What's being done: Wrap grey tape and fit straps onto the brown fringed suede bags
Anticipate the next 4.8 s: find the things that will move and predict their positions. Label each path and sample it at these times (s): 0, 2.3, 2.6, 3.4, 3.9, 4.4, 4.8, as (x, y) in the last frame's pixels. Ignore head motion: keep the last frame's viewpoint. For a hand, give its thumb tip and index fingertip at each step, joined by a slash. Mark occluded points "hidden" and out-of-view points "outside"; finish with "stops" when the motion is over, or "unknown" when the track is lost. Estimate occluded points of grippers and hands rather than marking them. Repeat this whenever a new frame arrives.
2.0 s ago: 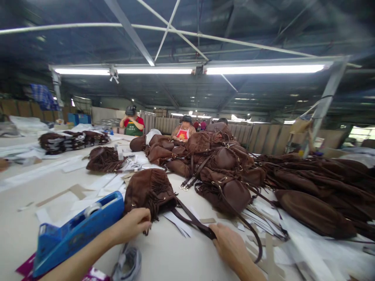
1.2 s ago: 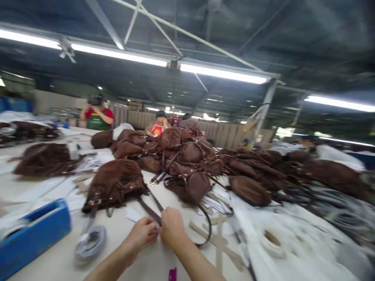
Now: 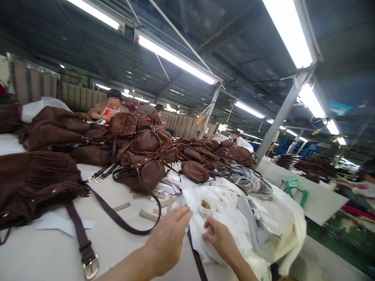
brown strap with metal buckle: (83, 240) (83, 240) (73, 254) (63, 255) (45, 274) (67, 249) (64, 249)
translucent plastic sleeve: (196, 230) outside outside outside outside outside outside
left hand: (178, 234)/(192, 213) outside outside outside outside outside outside
right hand: (210, 235)/(205, 231) (79, 267)/(88, 263) outside/(77, 267) (47, 269)/(52, 264) outside (58, 260)/(60, 254) (46, 268)/(51, 262)

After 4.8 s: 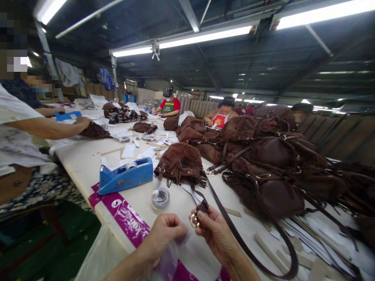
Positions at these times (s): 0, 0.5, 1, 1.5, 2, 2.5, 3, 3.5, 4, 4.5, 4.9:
translucent plastic sleeve: (171, 256) (174, 256) (177, 256) (178, 258) (182, 255) (182, 252) (185, 251) (188, 246) (192, 244) (197, 244) (196, 242)
left hand: (189, 230)/(181, 233) (192, 230)/(186, 235) (191, 228)/(188, 237) (189, 232)/(185, 237) (194, 231)/(184, 237) (194, 230)/(184, 235) (195, 228)/(186, 236) (199, 225)/(194, 233) (200, 216)/(201, 227) (206, 220)/(201, 213) (203, 220)/(199, 214)
right hand: (198, 212)/(196, 210) (196, 213)/(197, 209) (195, 213)/(198, 212) (196, 212)/(200, 212) (197, 211)/(201, 211) (200, 208)/(203, 208) (197, 212)/(200, 211) (195, 214)/(199, 212) (199, 207)/(200, 222) (205, 220)/(208, 224) (204, 224)/(207, 226)

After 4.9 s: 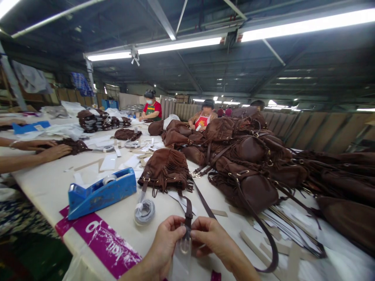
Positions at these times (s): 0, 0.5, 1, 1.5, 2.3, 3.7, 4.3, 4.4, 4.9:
translucent plastic sleeve: (183, 256) (184, 253) (189, 248) (193, 247) (192, 247) (196, 244) stops
left hand: (189, 230)/(186, 223) (193, 207)/(186, 214) (192, 211)/(186, 215) (191, 219)/(192, 219) (194, 220)/(191, 219) (194, 214)/(189, 212) (190, 217)/(188, 212) (190, 216)/(189, 213) (192, 218)/(190, 217)
right hand: (190, 234)/(194, 235) (192, 236)/(194, 238) (195, 228)/(199, 233) (196, 226)/(198, 232) (193, 220)/(195, 229) (192, 221)/(201, 237) (195, 222)/(199, 233) (196, 220)/(199, 230) (192, 217)/(196, 228)

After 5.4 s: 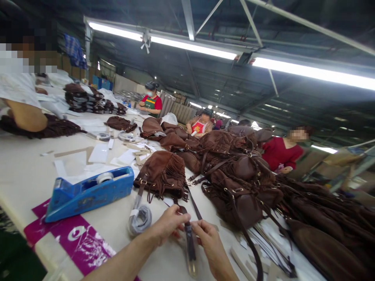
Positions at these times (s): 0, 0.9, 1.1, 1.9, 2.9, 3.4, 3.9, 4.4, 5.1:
brown strap with metal buckle: (189, 237) (189, 231) (190, 231) (193, 234) (198, 239) (193, 242) (196, 246) (203, 267) (215, 255)
translucent plastic sleeve: (191, 252) (191, 237) (192, 235) (193, 234) (197, 237) (192, 236) (193, 238) (198, 242) (211, 246)
left hand: (191, 214)/(186, 217) (188, 213)/(186, 210) (183, 206)/(185, 210) (187, 211)/(186, 207) (188, 210)/(189, 217) (190, 211)/(191, 214) (185, 206)/(190, 210) (191, 213)/(192, 217) (184, 208)/(183, 208)
right hand: (191, 223)/(191, 232) (188, 212)/(189, 220) (187, 206)/(187, 213) (192, 200)/(192, 211) (190, 202)/(192, 210) (192, 213)/(191, 223) (199, 270)/(199, 280) (193, 246)/(195, 263) outside/(212, 268)

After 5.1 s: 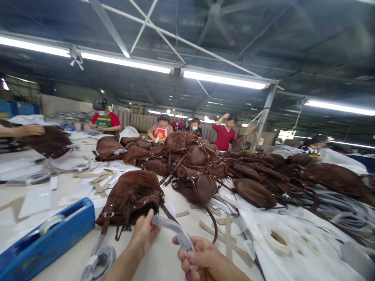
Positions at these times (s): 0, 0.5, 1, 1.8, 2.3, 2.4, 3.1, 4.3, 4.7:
brown fringed suede bag: (132, 198) (135, 203) (142, 201) (146, 200) (145, 209) stops
brown strap with metal buckle: (181, 235) (175, 201) (161, 211) (159, 214) (170, 224) (173, 229) (173, 248) (164, 247) (162, 248)
translucent plastic sleeve: (177, 230) (177, 200) (161, 209) (160, 210) (171, 224) (174, 228) (174, 248) (166, 240) (164, 242)
left hand: (154, 214)/(154, 214) (169, 210)/(167, 221) (163, 214)/(161, 222) (159, 211)/(159, 212) (166, 223)/(173, 223) (167, 230)/(176, 226) (163, 249)/(179, 233) (163, 259)/(161, 271) unknown
right hand: (187, 260)/(176, 245) (182, 206)/(178, 200) (163, 219)/(154, 214) (164, 216)/(153, 216) (193, 219)/(189, 224) (190, 217)/(187, 228) (175, 245)/(182, 250) (216, 248)/(212, 255) (211, 224)/(212, 223)

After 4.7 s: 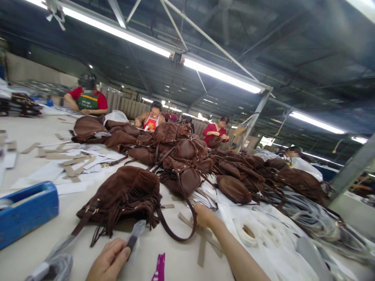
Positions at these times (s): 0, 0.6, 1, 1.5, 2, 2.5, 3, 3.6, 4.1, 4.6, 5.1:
brown strap with metal buckle: (135, 240) (132, 242) (130, 243) (129, 243) (121, 239) (128, 241) (127, 247) (130, 239) (129, 229) (127, 229) (117, 237)
translucent plastic sleeve: (138, 233) (135, 235) (133, 237) (133, 238) (124, 233) (130, 238) (129, 243) (132, 236) (131, 225) (131, 225) (120, 233)
tan cardboard strip: (203, 248) (204, 198) outside (143, 259) (131, 253) (140, 248) (132, 242) (124, 235) (119, 228) (117, 228) (105, 233)
right hand: (189, 216)/(190, 215) (209, 189)/(211, 193) (152, 250)/(153, 259) (135, 257)/(143, 259) (133, 253)/(142, 257) (136, 249)/(140, 250) (119, 260)/(120, 255) (132, 243)/(136, 240) (133, 233)/(131, 235) (127, 236)/(130, 237) (112, 258)/(121, 247)

